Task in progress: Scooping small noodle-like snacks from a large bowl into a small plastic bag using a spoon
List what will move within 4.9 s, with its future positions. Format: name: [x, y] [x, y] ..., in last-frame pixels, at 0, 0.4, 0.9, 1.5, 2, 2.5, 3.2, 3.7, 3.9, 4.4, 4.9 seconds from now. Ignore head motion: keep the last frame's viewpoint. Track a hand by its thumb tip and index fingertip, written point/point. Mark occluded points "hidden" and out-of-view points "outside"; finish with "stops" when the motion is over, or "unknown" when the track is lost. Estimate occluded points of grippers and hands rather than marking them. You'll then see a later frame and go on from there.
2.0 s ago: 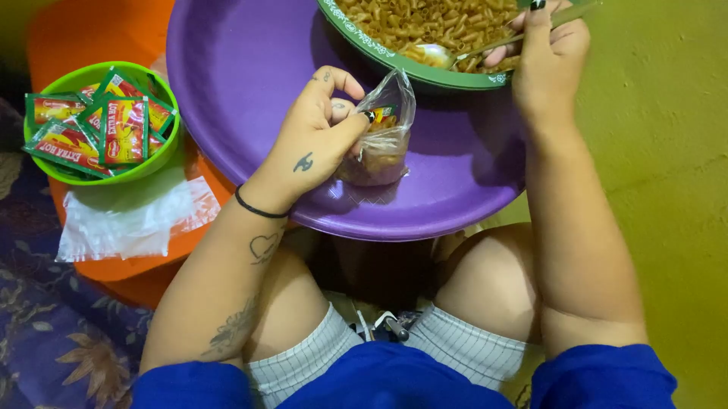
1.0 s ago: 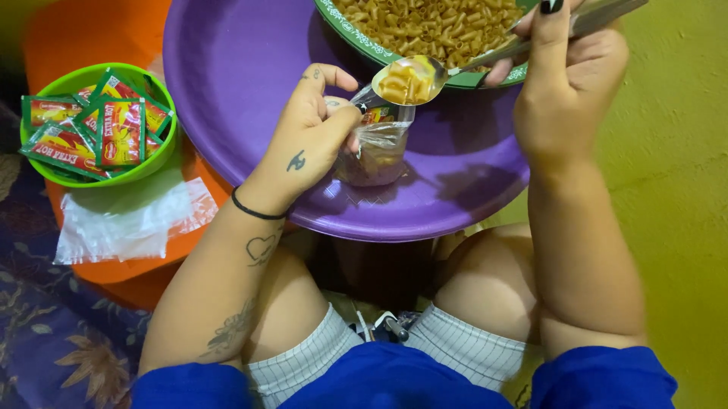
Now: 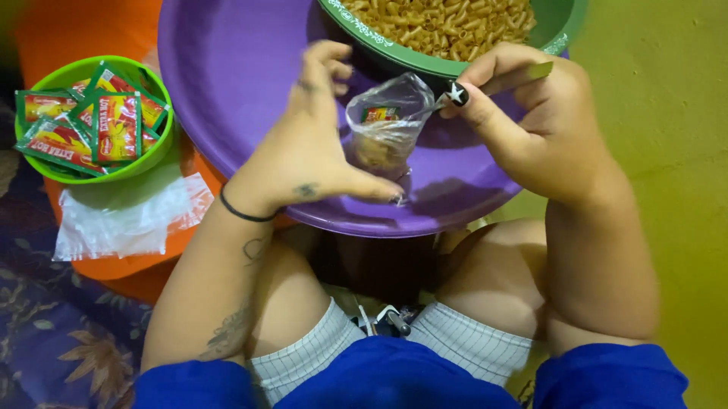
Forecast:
metal spoon: [446, 98] [434, 100] [422, 113] [423, 99] [439, 105] [405, 151] [435, 99] [405, 124] [429, 102] stops
left hand: [396, 197]/[345, 54] [395, 188]/[392, 105] [384, 184]/[378, 78] [391, 170]/[369, 85] [400, 170]/[379, 80] [387, 178]/[384, 84] [400, 164]/[371, 74] [398, 188]/[384, 85] [402, 175]/[385, 84] [401, 190]/[382, 83] [406, 184]/[393, 85]
right hand: [456, 89]/[462, 98] [450, 89]/[454, 91] [432, 108]/[426, 107] [434, 102]/[430, 102] [450, 69]/[451, 90] [395, 145]/[409, 151] [455, 77]/[458, 94] [405, 119]/[415, 119] [441, 83]/[446, 98] [437, 99]/[450, 105] [435, 90]/[445, 104]

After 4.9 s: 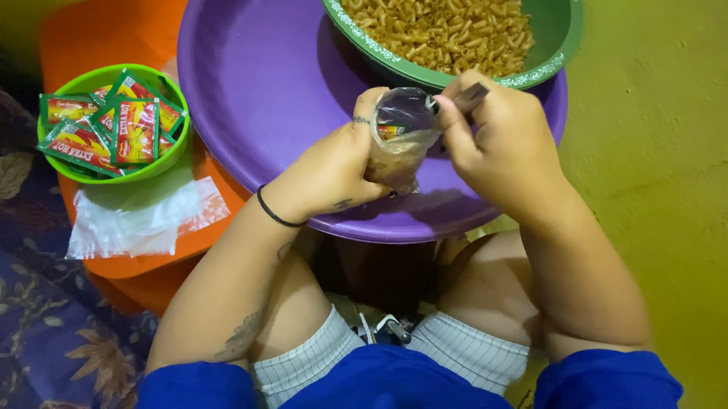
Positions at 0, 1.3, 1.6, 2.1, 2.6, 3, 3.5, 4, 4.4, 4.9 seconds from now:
metal spoon: [432, 116] [452, 115] [452, 109] [416, 133] [443, 110] [413, 145] [441, 110] [547, 13] [476, 54] [509, 47]
left hand: [411, 191]/[400, 98] [408, 181]/[383, 90] [408, 178]/[379, 85] [408, 192]/[392, 109] [407, 178]/[387, 99] [399, 198]/[393, 94] [409, 178]/[379, 85] [400, 191]/[382, 87] [409, 188]/[380, 82] [414, 195]/[382, 77]
right hand: [441, 104]/[449, 116] [465, 79]/[466, 103] [475, 89]/[475, 105] [420, 125]/[433, 132] [462, 96]/[466, 112] [408, 144]/[426, 147] [459, 98]/[455, 112] [611, 9]/[595, 16] [499, 41]/[492, 51] [548, 9]/[540, 31]

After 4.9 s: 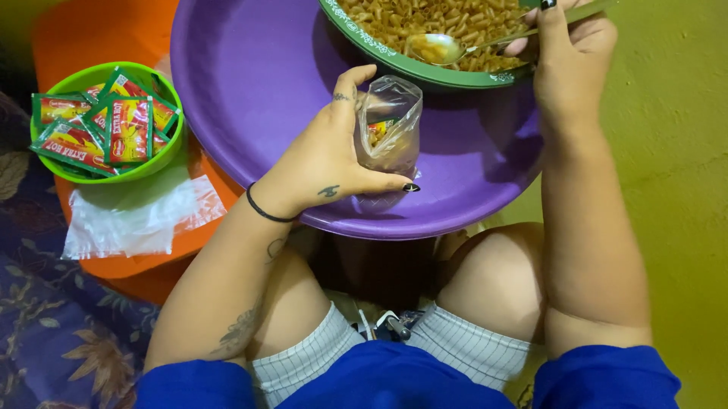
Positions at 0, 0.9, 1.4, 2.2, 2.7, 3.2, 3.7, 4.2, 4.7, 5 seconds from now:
metal spoon: [506, 38] [499, 51] [430, 109] [425, 121] [414, 138] [412, 131] [433, 113] [402, 146] [433, 111] [442, 105]
small clear plastic bag of snacks: [388, 130] [385, 136] [390, 135] [398, 143] [396, 137] [396, 143] [393, 134] [387, 136] [394, 134] [394, 136]
left hand: [410, 190]/[376, 70] [407, 158]/[386, 96] [389, 194]/[386, 89] [382, 182]/[402, 105] [403, 197]/[399, 97] [390, 185]/[403, 94] [397, 177]/[382, 81] [398, 184]/[392, 100] [405, 177]/[390, 90] [408, 173]/[387, 91]
right hand: outside/[538, 21] [543, 11]/[533, 27] [434, 125]/[440, 123] [432, 109]/[437, 116] [414, 133]/[440, 140] [426, 132]/[435, 134] [441, 102]/[445, 110] [403, 146]/[409, 150] [447, 87]/[447, 105] [459, 79]/[458, 99]

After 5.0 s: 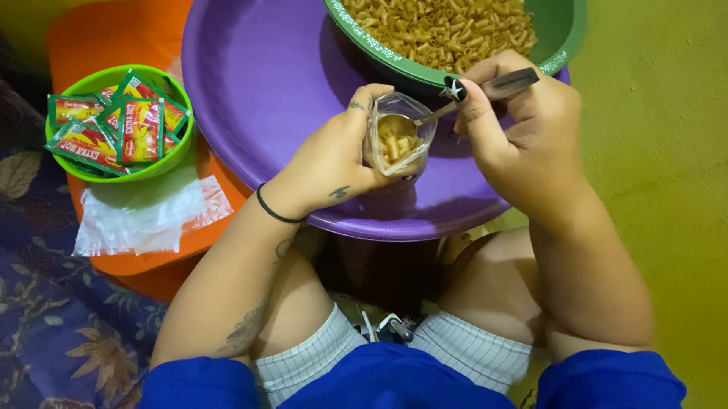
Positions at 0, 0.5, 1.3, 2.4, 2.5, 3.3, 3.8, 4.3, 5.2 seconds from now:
metal spoon: [446, 109] [427, 123] [446, 113] [439, 123] [430, 138] [407, 163] [448, 113] [451, 115] [444, 123]
left hand: [412, 176]/[392, 95] [411, 182]/[392, 99] [411, 176]/[392, 91] [415, 175]/[398, 98] [410, 174]/[398, 99] [382, 199]/[397, 104] [415, 190]/[395, 95] [415, 166]/[400, 100] [415, 179]/[398, 93]
right hand: [463, 84]/[462, 103] [432, 123]/[440, 124] [462, 87]/[461, 107] [456, 130]/[451, 129] [435, 143]/[435, 139] [408, 161]/[409, 160] [464, 83]/[464, 101] [471, 98]/[468, 107] [458, 97]/[462, 121]

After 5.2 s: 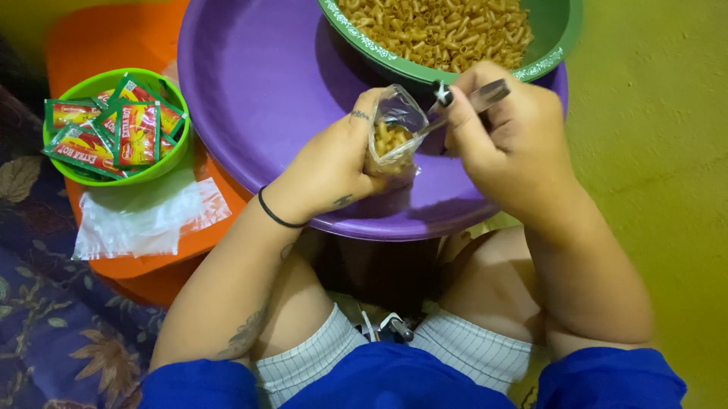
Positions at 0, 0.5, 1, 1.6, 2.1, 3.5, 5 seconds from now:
metal spoon: [438, 122] [439, 113] [410, 138] [448, 111] [439, 112] [456, 111] [435, 122]
left hand: [412, 178]/[393, 92] [410, 166]/[379, 81] [408, 180]/[398, 102] [411, 178]/[382, 86] [408, 191]/[385, 84] [415, 166]/[384, 83] [413, 195]/[386, 84]
right hand: [451, 96]/[456, 119] [455, 111]/[454, 112] [416, 132]/[425, 136] [468, 73]/[470, 103] [458, 112]/[452, 111] [475, 86]/[472, 96] [439, 119]/[451, 115]

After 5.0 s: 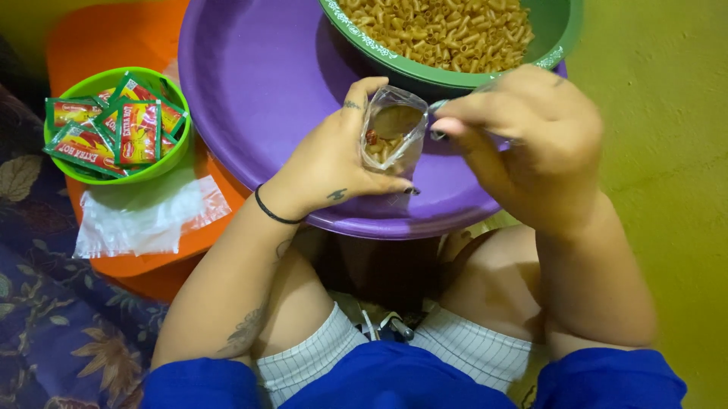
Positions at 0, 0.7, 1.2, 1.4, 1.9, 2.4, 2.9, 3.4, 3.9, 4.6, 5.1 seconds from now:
metal spoon: [437, 119] [457, 102] [545, 12] [478, 42] [493, 46] [520, 32] [524, 42] [515, 14] [486, 51] [514, 35] [504, 55]
left hand: [413, 194]/[387, 82] [404, 163]/[391, 96] [414, 170]/[387, 89] [411, 175]/[380, 77] [411, 153]/[396, 102] [402, 184]/[375, 82] [406, 178]/[390, 100] [400, 182]/[388, 108] [402, 179]/[387, 98] [404, 178]/[387, 98] [405, 176]/[389, 106]
right hand: [441, 117]/[452, 113] [482, 63]/[478, 89] outside/[577, 22] [504, 26]/[502, 36] [520, 9]/[520, 28] outside/[557, 14] [576, 10]/[570, 30] [559, 6]/[541, 21] [514, 27]/[515, 32] outside/[566, 14] [553, 12]/[546, 29]

